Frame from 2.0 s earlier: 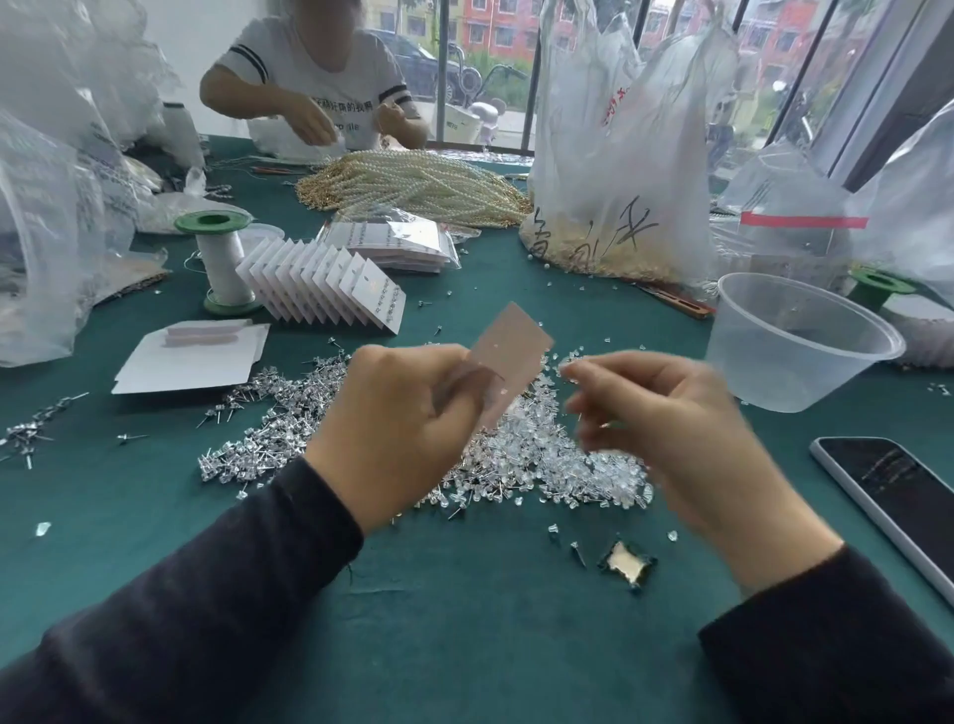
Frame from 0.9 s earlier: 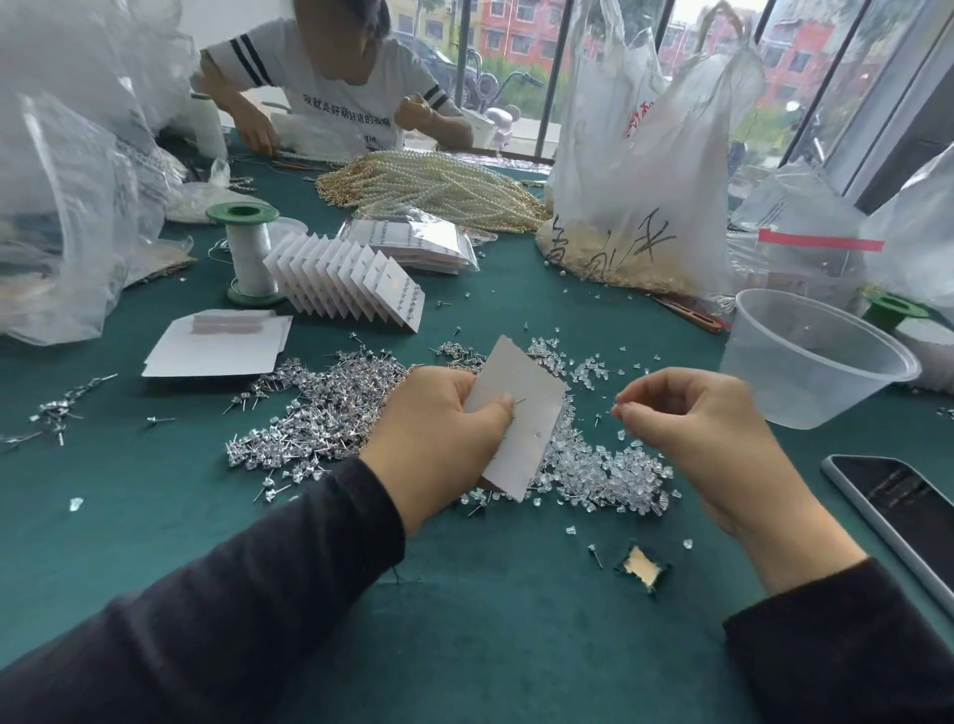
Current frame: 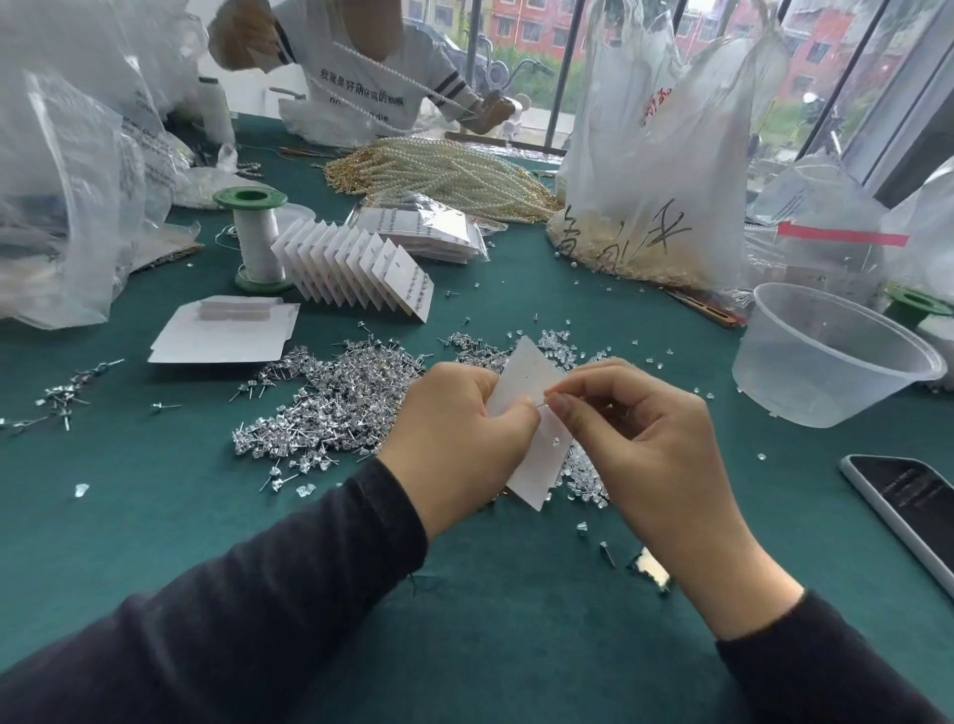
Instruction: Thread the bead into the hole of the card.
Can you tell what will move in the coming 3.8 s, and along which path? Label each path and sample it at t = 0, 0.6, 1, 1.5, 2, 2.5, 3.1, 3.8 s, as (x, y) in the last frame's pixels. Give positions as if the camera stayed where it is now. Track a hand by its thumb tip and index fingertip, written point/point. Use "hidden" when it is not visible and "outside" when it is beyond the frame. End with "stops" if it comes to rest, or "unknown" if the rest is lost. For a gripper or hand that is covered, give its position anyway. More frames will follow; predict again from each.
white earring display card: (532, 422) (533, 425) (535, 424) (568, 387) (603, 386) (605, 389) (590, 398) (586, 404)
left hand: (545, 393)/(520, 423) (536, 391)/(498, 427) (539, 392)/(501, 425) (518, 357)/(491, 380) (475, 426)/(470, 423) (456, 399)/(465, 404) (494, 378)/(500, 377) (547, 371)/(535, 376)
right hand: (542, 402)/(542, 403) (537, 407)/(533, 404) (542, 404)/(542, 413) (564, 377)/(572, 379) (589, 376)/(590, 376) (596, 396)/(575, 370) (578, 408)/(544, 373) (575, 408)/(523, 367)

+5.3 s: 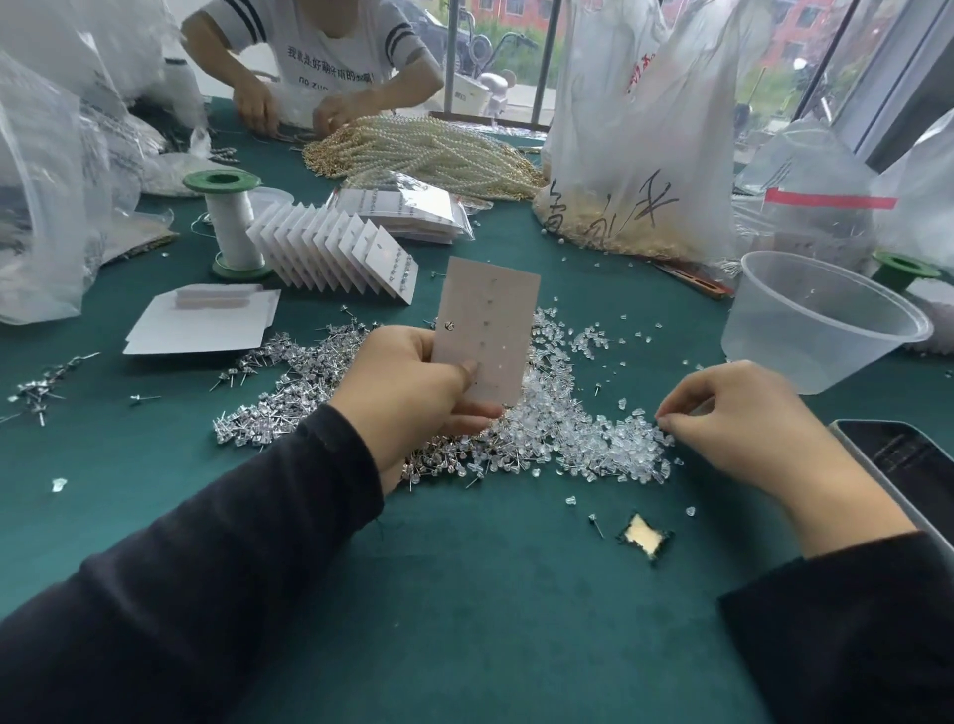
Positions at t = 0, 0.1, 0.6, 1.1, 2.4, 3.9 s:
white earring display card: (484, 331) (487, 336) (507, 348) (504, 343) (501, 348) (528, 361)
left hand: (479, 366)/(487, 362) (481, 369)/(490, 367) (503, 387)/(510, 383) (504, 380)/(517, 374) (502, 397)/(524, 389) (536, 339)/(548, 328)
right hand: (659, 413)/(651, 422) (666, 394)/(658, 403) (532, 378)/(529, 371) (507, 388)/(502, 386) (511, 393)/(507, 397) (546, 373)/(509, 356)

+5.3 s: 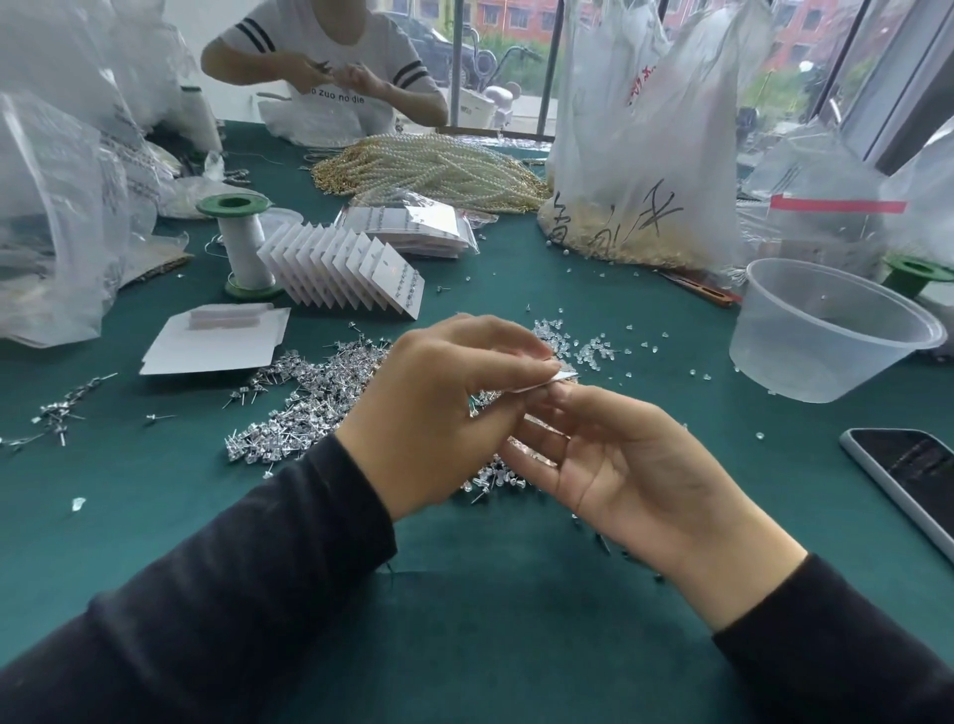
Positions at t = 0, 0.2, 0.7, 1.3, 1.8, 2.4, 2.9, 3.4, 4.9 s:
white earring display card: (534, 384) (522, 389) (521, 368) (496, 409) (504, 428) (503, 442) (510, 451) (510, 454) (609, 414)
left hand: (540, 381)/(562, 362) (536, 395)/(570, 364) (535, 352)/(536, 357) (493, 330)/(472, 381) (509, 349)/(472, 401) (512, 365)/(474, 414) (522, 354)/(474, 421) (552, 339)/(495, 418) (306, 370)/(314, 348)
right hand: (545, 394)/(523, 381) (542, 399)/(521, 386) (563, 375)/(543, 375) (691, 420)/(677, 429) (544, 359)/(537, 354) (521, 385)/(510, 383) (521, 386)/(519, 382) (526, 386)/(518, 384) (602, 365)/(568, 348)

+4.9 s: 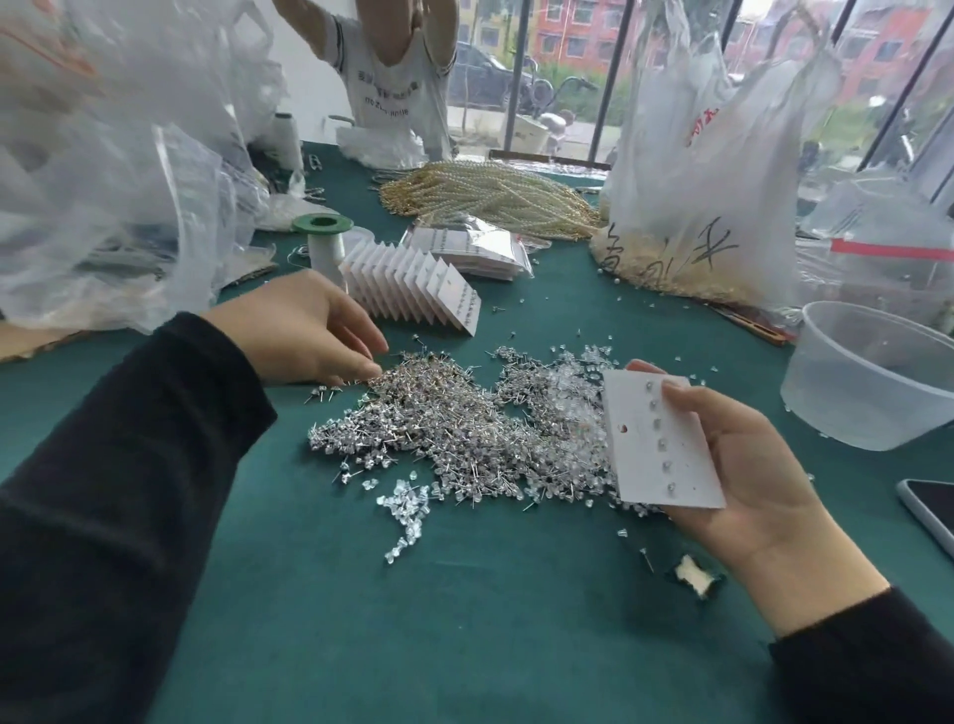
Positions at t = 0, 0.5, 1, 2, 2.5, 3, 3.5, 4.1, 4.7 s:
white earring display card: (660, 439) (568, 381) (494, 366) (492, 376) (487, 380) (503, 363) (491, 322) (502, 333) (425, 306)
left hand: (382, 374)/(391, 356) (359, 453)/(376, 389) (369, 413)/(364, 414) (442, 339)/(434, 339) (447, 360)/(439, 361) (458, 380)/(450, 366) (459, 360)/(458, 368) (482, 368)/(487, 391) (396, 325)/(406, 364)
right hand: (657, 392)/(625, 374) (592, 357)/(592, 346) (523, 368)/(542, 359) (512, 380)/(527, 366) (510, 380)/(511, 368) (534, 349)/(525, 353) (483, 383)/(489, 363) (480, 375)/(483, 377) (408, 458)/(401, 456)

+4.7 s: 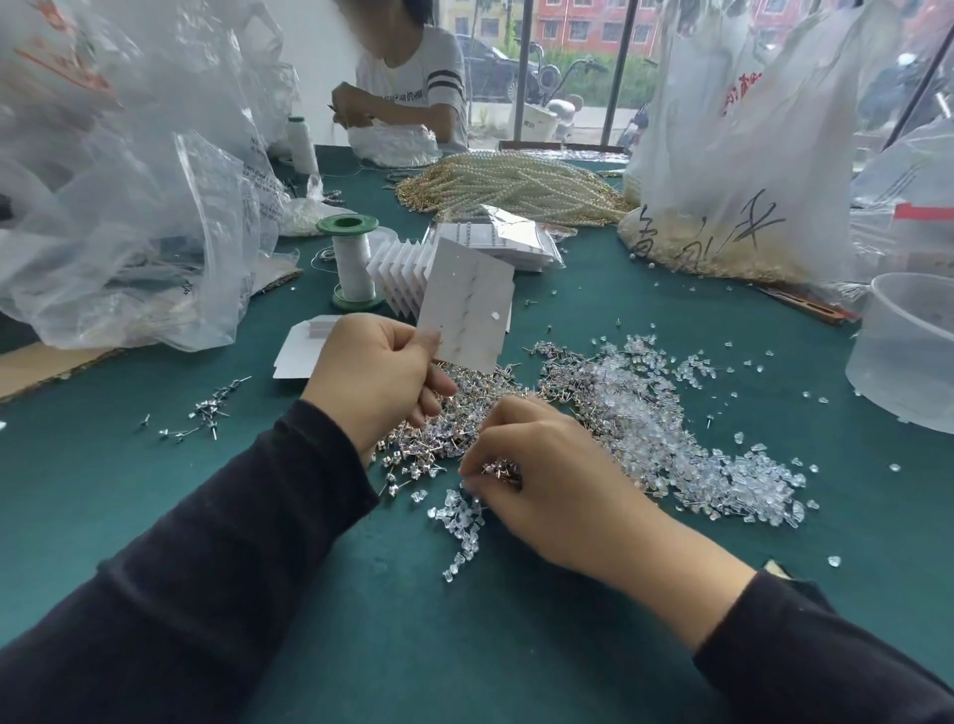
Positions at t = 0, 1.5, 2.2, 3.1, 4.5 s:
white earring display card: (465, 305) (537, 358) (551, 351) (622, 344) (556, 446)
left hand: (435, 326)/(449, 367) (509, 379)/(508, 423) (514, 366)/(516, 420) (407, 441)/(401, 435) (526, 420)/(536, 401)
right hand: (458, 467)/(449, 465) (518, 391)/(516, 396) (523, 389)/(524, 397) (637, 305)/(648, 303) (553, 401)/(504, 387)

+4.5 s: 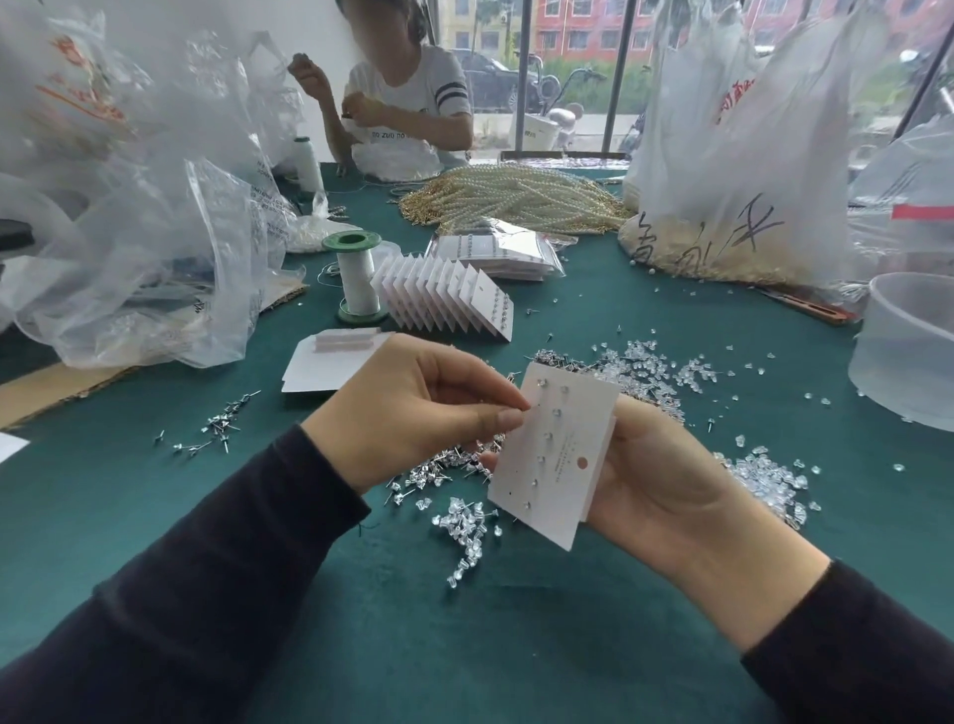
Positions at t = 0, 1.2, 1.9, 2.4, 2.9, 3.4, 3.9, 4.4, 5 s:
white earring display card: (553, 452) (558, 394) (493, 358) (503, 367) (538, 380) (535, 379) (535, 382) (542, 383) (540, 395)
left hand: (523, 427)/(533, 409) (501, 406)/(519, 419) (466, 394)/(484, 398) (473, 393)/(481, 399) (502, 393)/(512, 419) (508, 391)/(511, 420) (506, 395)/(514, 425) (509, 399)/(521, 425) (502, 402)/(506, 435)
right hand: (549, 409)/(503, 396) (566, 358)/(565, 321) (489, 528)/(477, 536) (510, 494)/(500, 506) (524, 402)/(523, 402) (522, 399)/(519, 402) (524, 402)/(517, 404) (529, 406)/(529, 409) (521, 416)/(519, 425)

